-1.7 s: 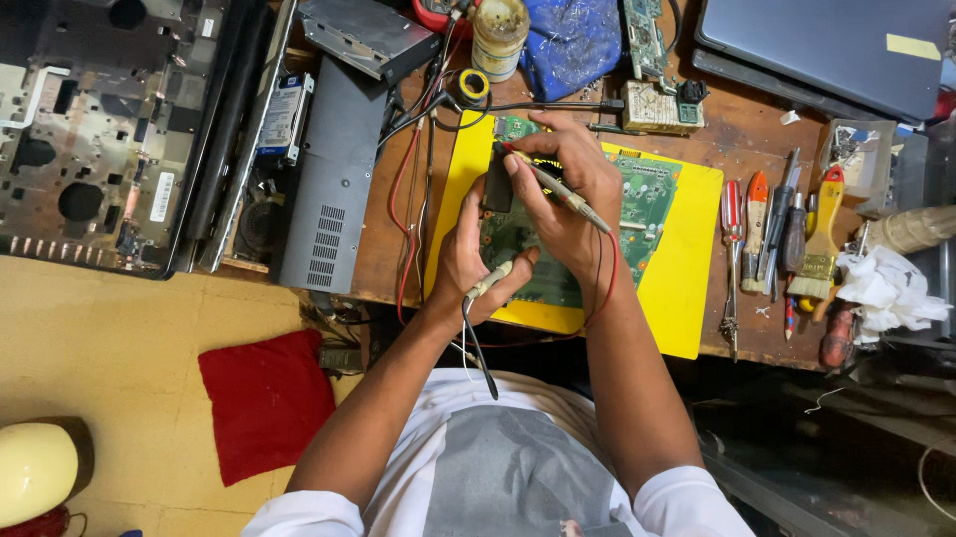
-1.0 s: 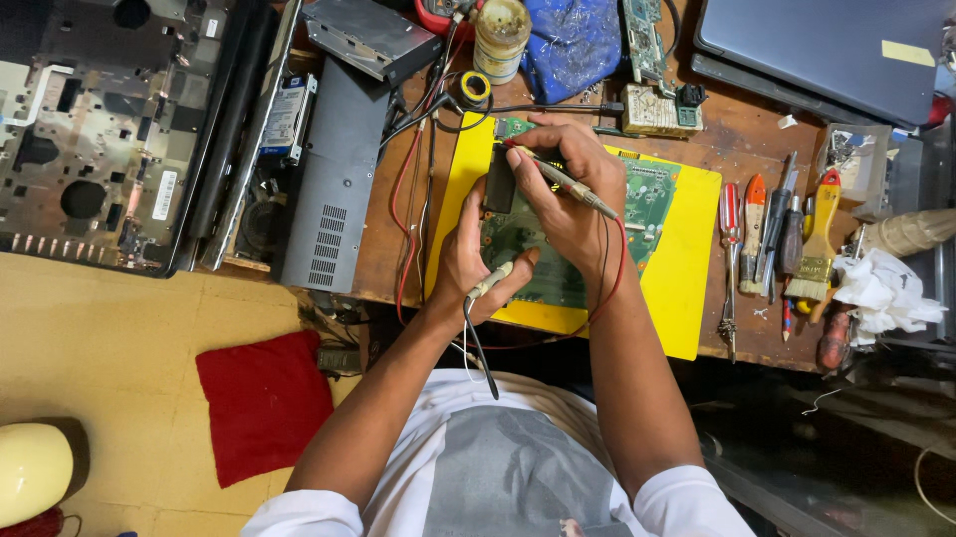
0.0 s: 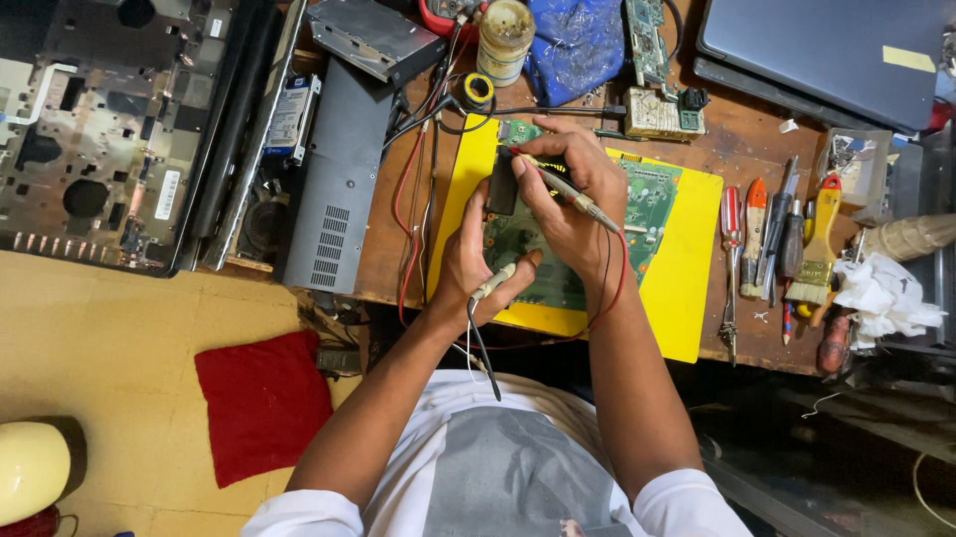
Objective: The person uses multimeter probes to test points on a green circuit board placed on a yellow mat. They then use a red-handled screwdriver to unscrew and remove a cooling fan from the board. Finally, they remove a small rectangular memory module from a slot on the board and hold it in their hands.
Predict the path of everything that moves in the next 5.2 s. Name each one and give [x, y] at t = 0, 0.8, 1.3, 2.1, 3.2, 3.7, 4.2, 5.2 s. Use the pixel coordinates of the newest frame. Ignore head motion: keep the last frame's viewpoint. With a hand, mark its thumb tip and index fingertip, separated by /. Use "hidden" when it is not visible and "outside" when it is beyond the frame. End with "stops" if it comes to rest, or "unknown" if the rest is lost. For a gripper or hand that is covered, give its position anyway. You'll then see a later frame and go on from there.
red-wired multimeter probe: [568, 192] [563, 191] [561, 192] [557, 193] [601, 202] [722, 313] [713, 313] [649, 319]
black-wired multimeter probe: [494, 280] [495, 280] [496, 280] [495, 281] [494, 280] [498, 266] [502, 252] [558, 312]
left hand: [537, 257]/[495, 178] [536, 257]/[495, 177] [536, 255]/[497, 173] [538, 255]/[496, 172] [532, 260]/[492, 185] [537, 245]/[494, 174] [555, 241]/[543, 246] [589, 292]/[588, 281]
right hand: [520, 157]/[525, 147] [519, 156]/[523, 149] [516, 158]/[521, 150] [514, 158]/[519, 153] [548, 163]/[554, 154] [700, 270]/[704, 265] [690, 270]/[694, 263] [610, 286]/[613, 281]

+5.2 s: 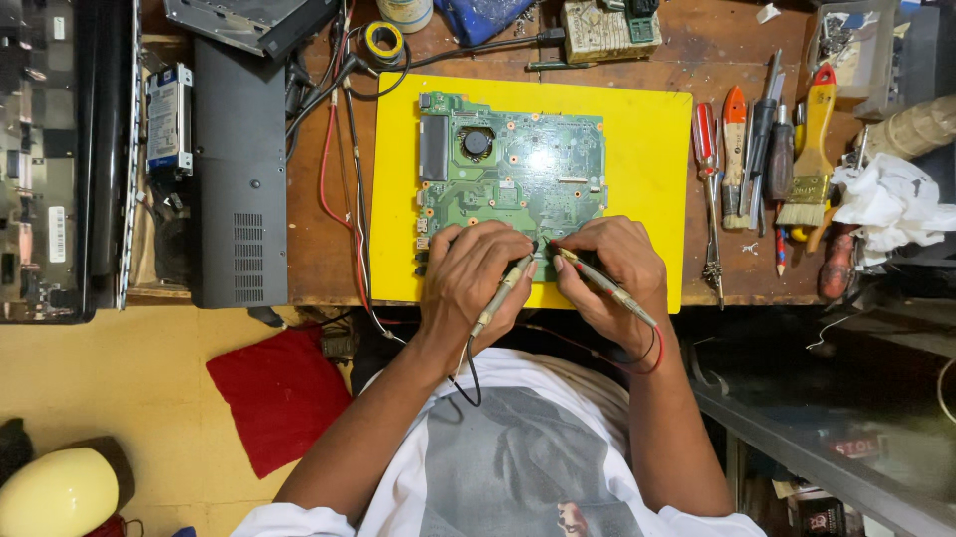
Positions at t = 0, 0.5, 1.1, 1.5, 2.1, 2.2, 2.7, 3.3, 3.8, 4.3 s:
red-wired multimeter probe: [603, 283] [602, 283] [600, 283] [600, 284] [610, 283] [610, 283] [609, 285] [616, 279] [614, 261] [624, 270]
black-wired multimeter probe: [503, 291] [501, 292] [501, 293] [504, 293] [499, 294] [499, 294] [501, 294] [484, 283] [429, 252] [432, 264]
left hand: [535, 262]/[531, 251] [532, 262]/[529, 253] [529, 260]/[530, 254] [531, 261]/[529, 257] [529, 262]/[528, 256] [530, 262]/[529, 256] [530, 263]/[530, 259] [513, 255]/[519, 247] [457, 214]/[451, 200] [456, 227]/[452, 215]
right hand: [556, 253]/[559, 246] [554, 255]/[555, 246] [555, 254]/[556, 245] [555, 255]/[554, 246] [557, 256]/[560, 248] [557, 255]/[560, 249] [557, 256]/[559, 250] [576, 243]/[575, 228] [584, 220]/[610, 184] [586, 231]/[619, 189]

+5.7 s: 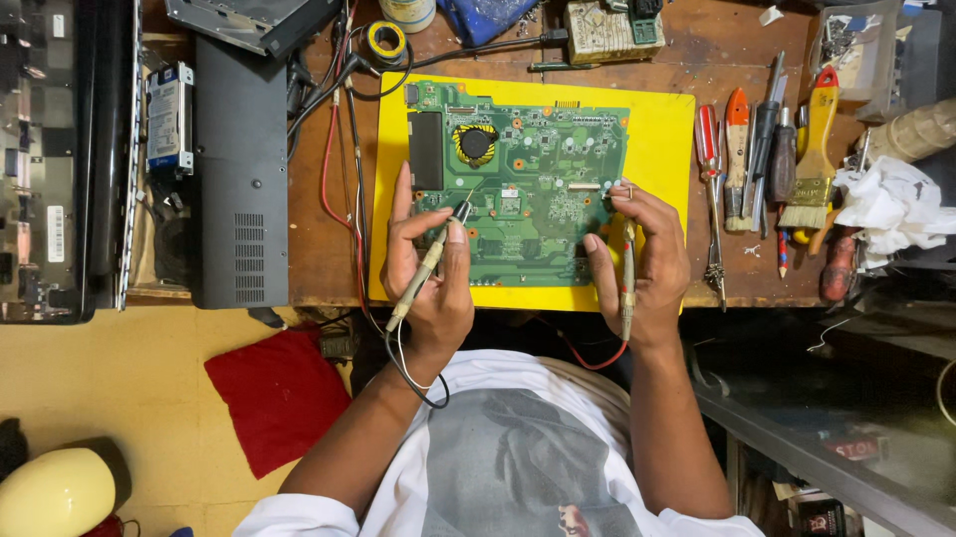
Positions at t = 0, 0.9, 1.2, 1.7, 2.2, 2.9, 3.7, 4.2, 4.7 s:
red-wired multimeter probe: [629, 280] [626, 276] [627, 275] [629, 276] [628, 277] [630, 277] [620, 271] [606, 273] [573, 255]
black-wired multimeter probe: [427, 264] [426, 259] [429, 263] [428, 268] [431, 271] [437, 271] [457, 266] [470, 243] [452, 215]
left hand: [457, 232]/[454, 223] [460, 224]/[454, 213] [460, 226]/[454, 216] [455, 228]/[447, 218] [453, 231]/[447, 221] [459, 231]/[451, 223] [482, 229]/[475, 226] [495, 227]/[492, 211] [494, 212]/[489, 202]
right hand: [588, 234]/[619, 204] [590, 231]/[612, 199] [590, 231]/[612, 199] [592, 232]/[613, 201] [593, 231]/[614, 201] [595, 233]/[614, 202] [590, 231]/[604, 200] [578, 232]/[594, 207] [529, 227]/[533, 216]

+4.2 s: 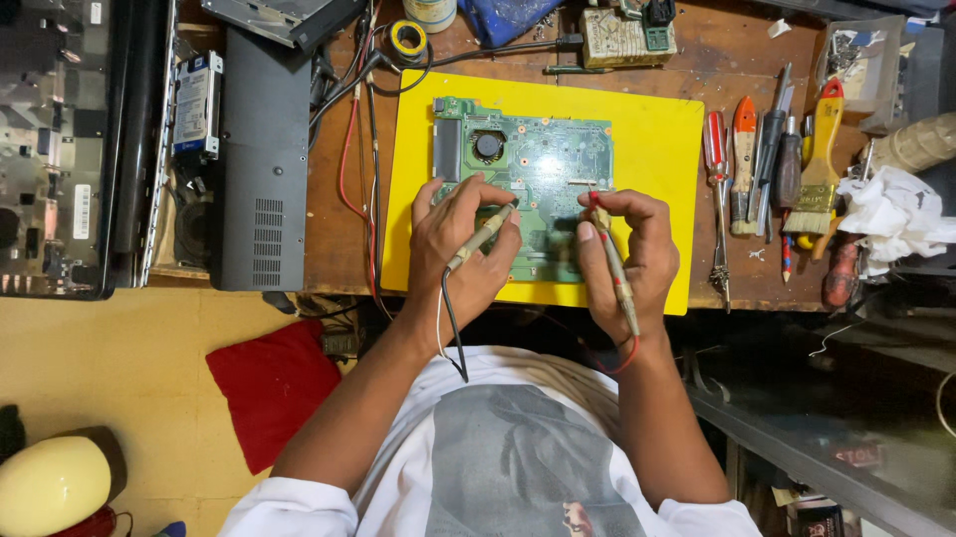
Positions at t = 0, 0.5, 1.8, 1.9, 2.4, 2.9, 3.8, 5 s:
red-wired multimeter probe: [615, 267] [583, 250] [574, 248] [573, 248] [593, 243] [583, 238] [583, 238] [582, 258]
black-wired multimeter probe: [482, 236] [466, 208] [466, 209] [466, 209] [470, 203] [476, 205] [479, 205] [461, 247]
left hand: [507, 221]/[506, 204] [507, 206]/[503, 197] [504, 207]/[502, 198] [505, 207]/[503, 198] [508, 194]/[510, 183] [513, 197]/[512, 188] [514, 196]/[517, 187] [501, 236]/[499, 227]
right hand: [589, 227]/[606, 203] [541, 222]/[545, 211] [539, 221]/[541, 210] [539, 222]/[541, 209] [555, 211]/[562, 200] [545, 210]/[550, 199] [547, 210]/[552, 198] [535, 232]/[539, 221]

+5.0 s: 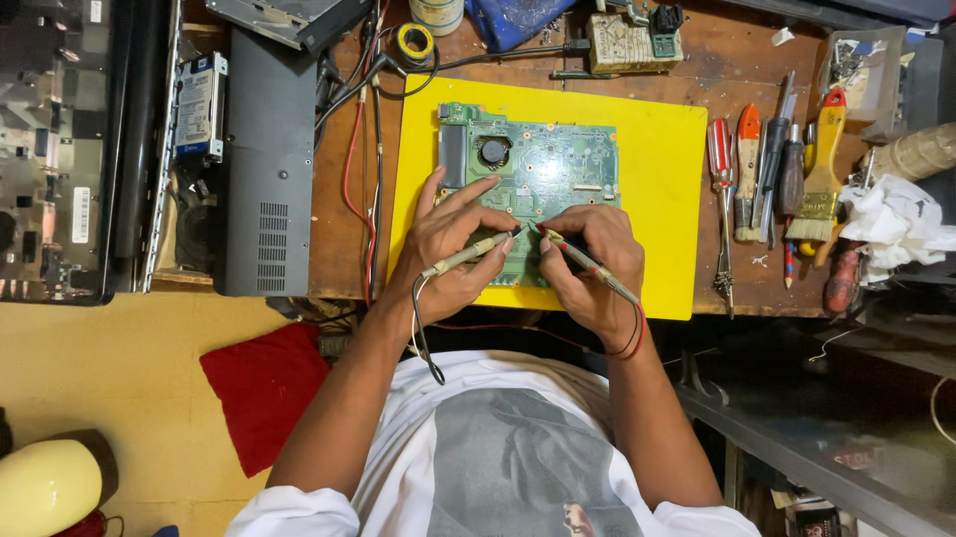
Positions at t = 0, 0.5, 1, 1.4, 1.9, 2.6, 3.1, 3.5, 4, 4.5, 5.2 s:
red-wired multimeter probe: [590, 265] [587, 265] [585, 265] [583, 266] [582, 266] [588, 270] [588, 269] [587, 269] [659, 280] [598, 308] [597, 307]
left hand: [510, 243]/[507, 233] [509, 237]/[508, 231] [506, 237]/[505, 232] [505, 235]/[502, 232] [505, 235]/[502, 233] [500, 243]/[500, 238] [502, 242]/[498, 238] [502, 243]/[497, 239] [501, 243]/[496, 240] [514, 266]/[509, 261] [516, 265]/[513, 261]
right hand: [543, 239]/[548, 228] [543, 240]/[547, 231] [544, 238]/[546, 229] [539, 241]/[543, 233] [540, 240]/[542, 232] [536, 249]/[540, 241] [536, 248]/[539, 240] [538, 247]/[540, 239] [614, 253]/[616, 244] [546, 279]/[551, 267] [551, 275]/[557, 274]

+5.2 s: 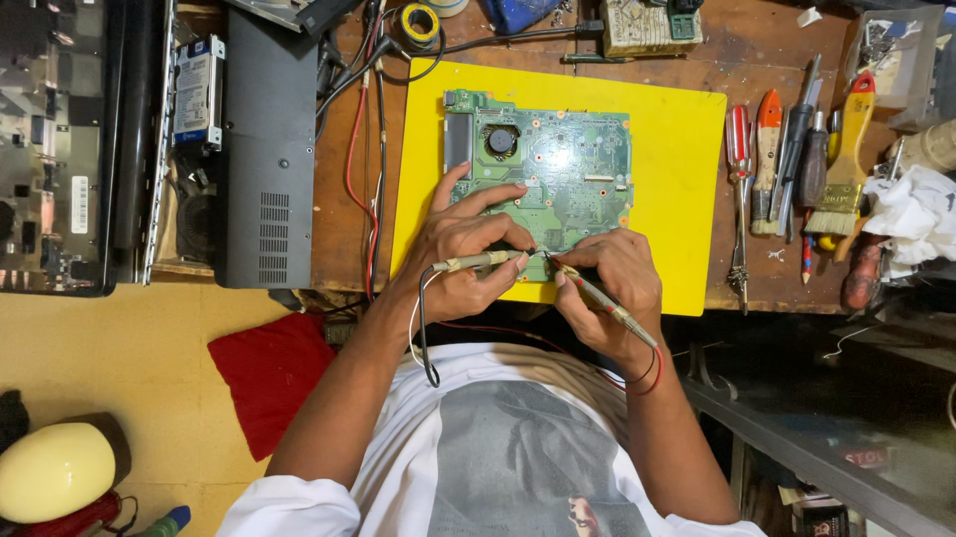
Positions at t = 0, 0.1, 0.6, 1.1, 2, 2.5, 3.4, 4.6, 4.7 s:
green circuit board: [535, 189] [535, 189] [535, 189] [535, 189] [535, 189] [549, 174] [551, 191] stops
red-wired multimeter probe: [605, 301] [605, 301] [611, 297] [600, 298] [648, 283] [725, 248] [656, 290] [630, 313] [629, 318]
black-wired multimeter probe: [480, 260] [481, 259] [458, 258] [467, 259] [438, 239] [362, 198] [424, 221] [477, 322] [479, 322]
left hand: [522, 258]/[519, 253] [522, 258]/[519, 253] [506, 252]/[505, 247] [509, 255]/[504, 252] [483, 222]/[481, 218] [395, 168]/[403, 150] [469, 200]/[471, 193] [516, 291]/[516, 285] [517, 291]/[517, 285]
right hand: [558, 268]/[564, 266] [558, 268]/[567, 271] [561, 268]/[561, 259] [549, 268]/[553, 265] [631, 236]/[630, 205] [709, 189]/[699, 151] [626, 256]/[631, 217] [591, 279]/[596, 261] [587, 281]/[591, 268]

